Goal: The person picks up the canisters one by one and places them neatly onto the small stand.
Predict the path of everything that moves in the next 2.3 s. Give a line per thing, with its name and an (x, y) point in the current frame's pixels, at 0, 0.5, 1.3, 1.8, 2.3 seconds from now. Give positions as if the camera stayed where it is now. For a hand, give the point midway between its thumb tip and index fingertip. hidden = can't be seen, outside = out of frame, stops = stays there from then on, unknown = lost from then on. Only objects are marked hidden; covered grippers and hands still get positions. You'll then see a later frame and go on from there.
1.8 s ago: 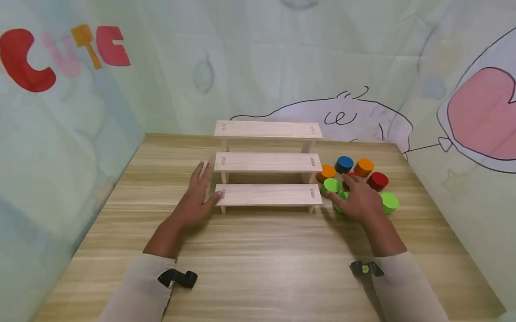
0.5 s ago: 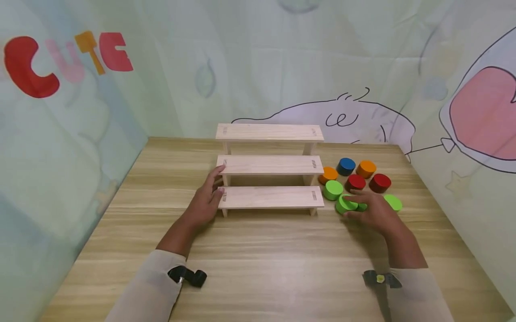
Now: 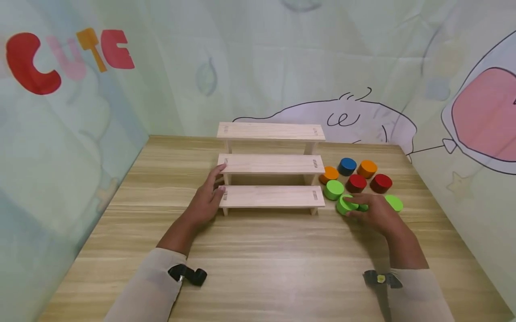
green round canister: (347, 205) (346, 204) (343, 183) (301, 145) (265, 115)
right hand: (333, 205) (333, 205) (328, 184) (288, 147) (254, 117)

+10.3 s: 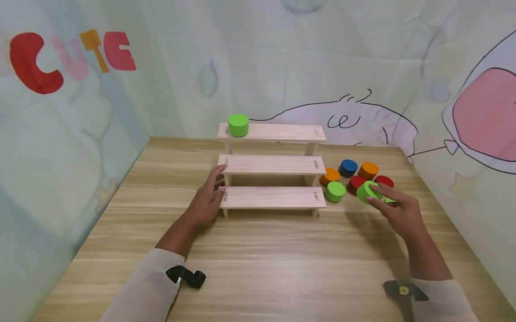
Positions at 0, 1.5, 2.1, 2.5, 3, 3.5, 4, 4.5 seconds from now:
green round canister: (368, 192) (316, 144) (295, 121) (280, 119) (275, 125) stops
right hand: (358, 189) (303, 146) (282, 122) (267, 121) (262, 124) (261, 125) (264, 122) (282, 129)

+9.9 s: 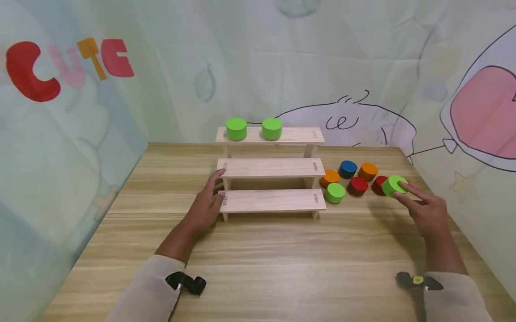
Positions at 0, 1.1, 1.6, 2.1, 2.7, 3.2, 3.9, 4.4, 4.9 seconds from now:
green round canister: (394, 186) (372, 142) (343, 106) (323, 102) (307, 124) (307, 128) stops
right hand: (386, 187) (362, 144) (332, 109) (311, 103) (295, 124) (294, 128) (301, 127) (308, 140) (321, 153)

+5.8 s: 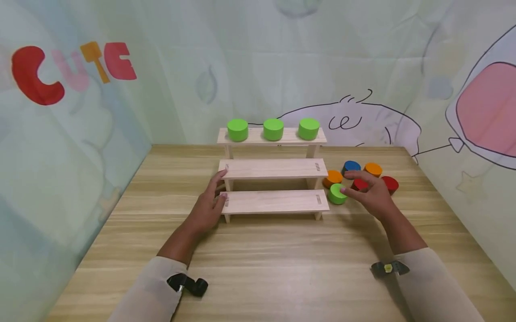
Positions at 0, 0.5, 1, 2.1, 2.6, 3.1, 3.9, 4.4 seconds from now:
green round canister: (338, 193) (338, 193) (338, 193) (338, 193) (340, 190) (349, 177) (348, 157) (323, 145)
right hand: (331, 182) (328, 191) (328, 195) (329, 193) (330, 188) (339, 176) (339, 159) (315, 148)

